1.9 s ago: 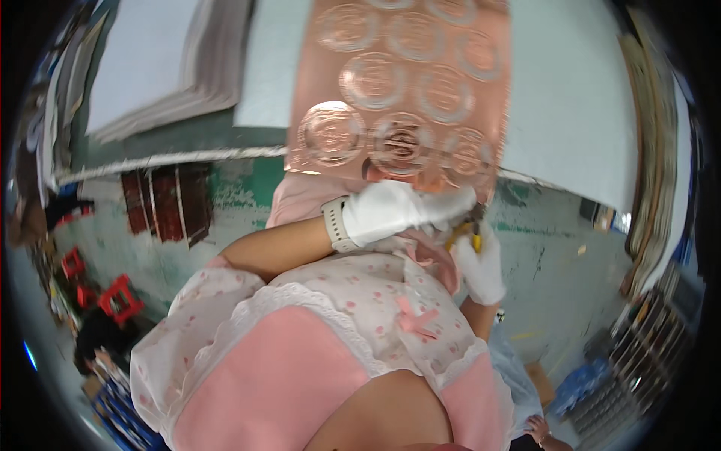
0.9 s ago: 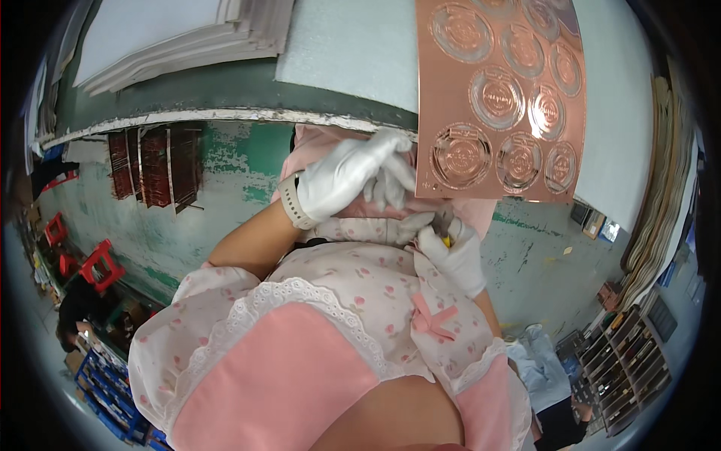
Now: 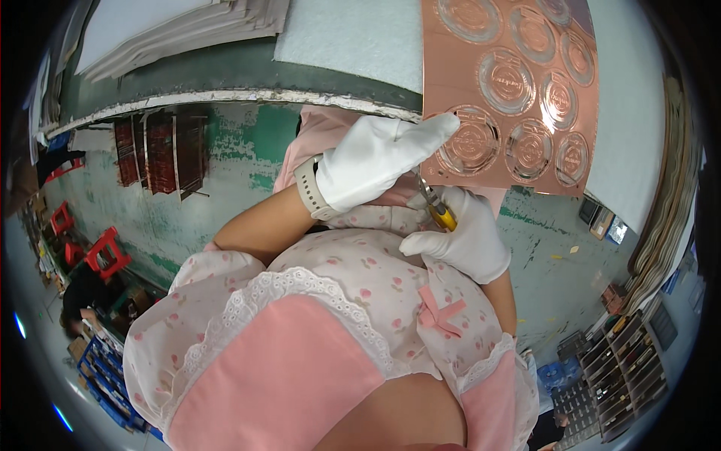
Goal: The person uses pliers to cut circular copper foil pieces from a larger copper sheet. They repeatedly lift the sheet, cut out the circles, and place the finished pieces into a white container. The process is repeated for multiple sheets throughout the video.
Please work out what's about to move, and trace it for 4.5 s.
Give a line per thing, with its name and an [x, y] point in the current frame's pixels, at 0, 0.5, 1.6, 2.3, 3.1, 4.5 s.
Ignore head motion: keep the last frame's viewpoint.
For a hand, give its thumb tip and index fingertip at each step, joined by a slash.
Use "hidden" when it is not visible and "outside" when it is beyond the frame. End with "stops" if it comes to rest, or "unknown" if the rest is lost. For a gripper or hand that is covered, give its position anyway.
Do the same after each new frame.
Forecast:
embossed copper sheet: [518, 70] [519, 70] [522, 64] [518, 64] [518, 63] [515, 54]
yellow-handled pliers: [438, 207] [437, 203] [437, 209] [434, 193] [435, 191] [399, 137]
left hand: [435, 150]/[448, 129] [425, 168]/[448, 131] [412, 126]/[411, 162] [434, 122]/[403, 173] [434, 124]/[403, 174] [422, 183]/[408, 160]
right hand: [400, 251]/[421, 201] [400, 218]/[420, 204] [408, 226]/[420, 214] [403, 214]/[421, 203] [402, 213]/[423, 192] [370, 145]/[379, 152]

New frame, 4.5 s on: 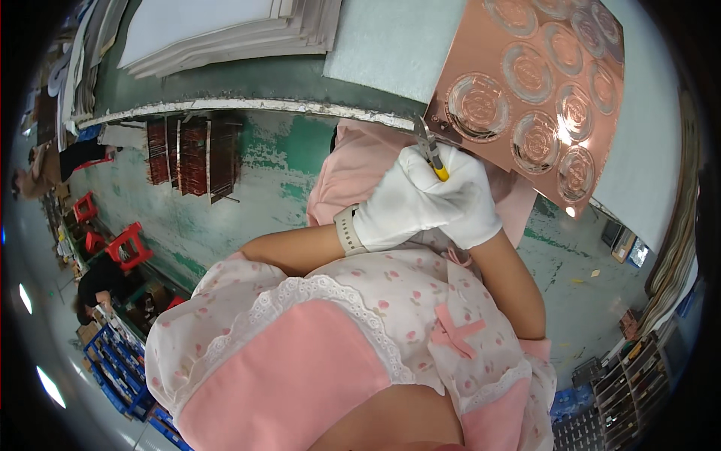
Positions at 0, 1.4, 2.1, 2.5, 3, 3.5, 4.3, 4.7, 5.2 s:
embossed copper sheet: [539, 79] [555, 91] stops
yellow-handled pliers: [433, 156] [467, 204] [467, 198] [470, 197] [471, 195] stops
left hand: [452, 199]/[440, 177] [518, 105]/[474, 93] [518, 106]/[476, 95] [518, 105]/[477, 93] [514, 102]/[479, 92] [516, 102]/[478, 89] [514, 103]/[480, 92] stops
right hand: [406, 161]/[414, 169] [441, 214]/[451, 213] [443, 199]/[448, 208] [446, 198]/[451, 208] [448, 199]/[453, 207] [448, 197]/[456, 202] [450, 200]/[459, 199] [449, 198]/[461, 203] [452, 200]/[465, 205]

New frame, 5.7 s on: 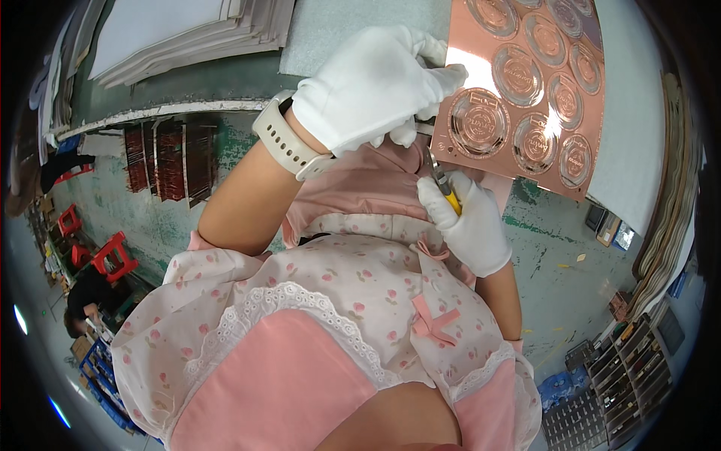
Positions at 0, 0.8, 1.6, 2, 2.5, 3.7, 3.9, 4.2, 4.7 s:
embossed copper sheet: [528, 69] [557, 95] [574, 100] [567, 99] [567, 97] [569, 102] [567, 100] [562, 94] [562, 93]
yellow-handled pliers: [446, 188] [458, 246] [481, 237] [510, 247] [504, 222] [514, 234] [543, 258] [553, 269] [512, 242]
left hand: [481, 84]/[445, 76] [520, 166]/[477, 186] [551, 208]/[517, 219] [547, 238]/[516, 246] [536, 186]/[587, 184] [541, 191]/[590, 191] [540, 193]/[589, 191] stops
right hand: [421, 189]/[438, 195] [426, 245]/[443, 247] [468, 229]/[485, 227] [497, 230]/[507, 230] [499, 203]/[505, 208] [531, 218]/[523, 227] [543, 233]/[534, 235] [556, 246]/[545, 245] [525, 221]/[526, 225]

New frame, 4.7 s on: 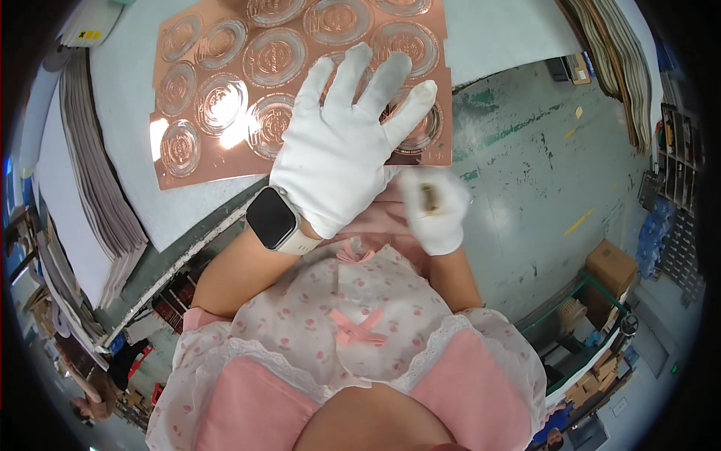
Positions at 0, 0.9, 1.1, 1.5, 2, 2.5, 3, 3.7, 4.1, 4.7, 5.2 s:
embossed copper sheet: [293, 61] [288, 64] [292, 62] [290, 63] [287, 63] [291, 60] [274, 71] [264, 69] [275, 59] [281, 57] [286, 63]
yellow-handled pliers: [429, 198] [483, 159] [440, 201] [424, 196] [512, 160] [461, 190] [490, 154] [389, 187] [389, 173] [382, 175] [523, 165]
left hand: [391, 153]/[427, 90] [388, 150]/[419, 88] [394, 152]/[425, 87] [390, 150]/[422, 87] [393, 150]/[419, 86] [388, 148]/[423, 88] [401, 128]/[425, 86] [301, 114]/[288, 72] [358, 101]/[354, 50] [356, 99]/[358, 50] [361, 98]/[361, 53]
right hand: [425, 169]/[432, 170] [471, 144]/[462, 156] [430, 179]/[438, 174] [414, 173]/[421, 172] [492, 142]/[483, 153] [448, 166]/[454, 165] [480, 143]/[477, 147] [368, 183]/[369, 172] [377, 164]/[378, 152] [366, 177]/[369, 169] [499, 143]/[493, 147]

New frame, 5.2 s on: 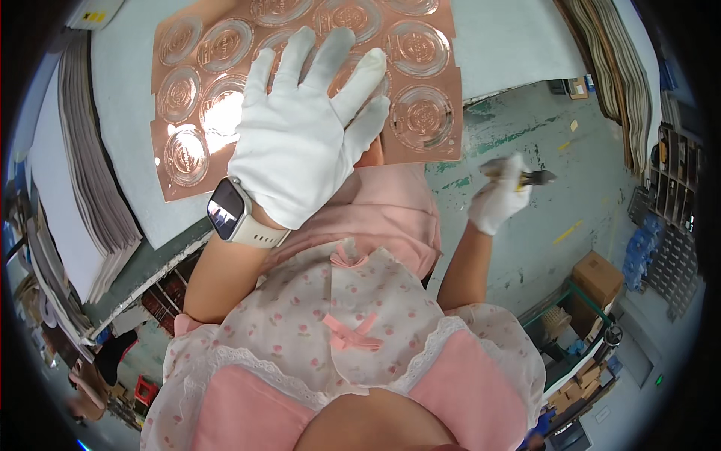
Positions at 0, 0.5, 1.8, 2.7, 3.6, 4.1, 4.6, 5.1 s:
yellow-handled pliers: [520, 178] [450, 170] [445, 196] [445, 194] [445, 195] [445, 195] [445, 195] [442, 188]
right hand: [499, 155]/[493, 159] [437, 150]/[446, 159] [421, 199]/[415, 201] [420, 195]/[416, 197] [421, 195]/[416, 197] [425, 189]/[414, 200] [424, 188]/[414, 202] [414, 173]/[412, 193]

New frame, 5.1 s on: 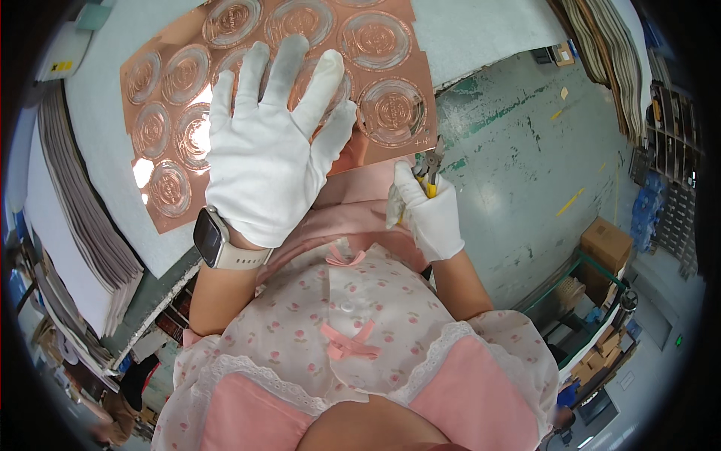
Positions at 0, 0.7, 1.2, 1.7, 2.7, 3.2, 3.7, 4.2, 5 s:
embossed copper sheet: [264, 71] [268, 77] [259, 72] hidden [58, 228] [56, 227] hidden hidden hidden
yellow-handled pliers: [429, 180] [465, 158] [529, 144] hidden [86, 186] [73, 205] hidden hidden hidden
left hand: [332, 116]/[331, 60] [355, 159]/[334, 82] [228, 203]/[206, 157] unknown
right hand: [398, 169]/[400, 190] [457, 139]/[442, 146] [499, 113]/[494, 108] unknown

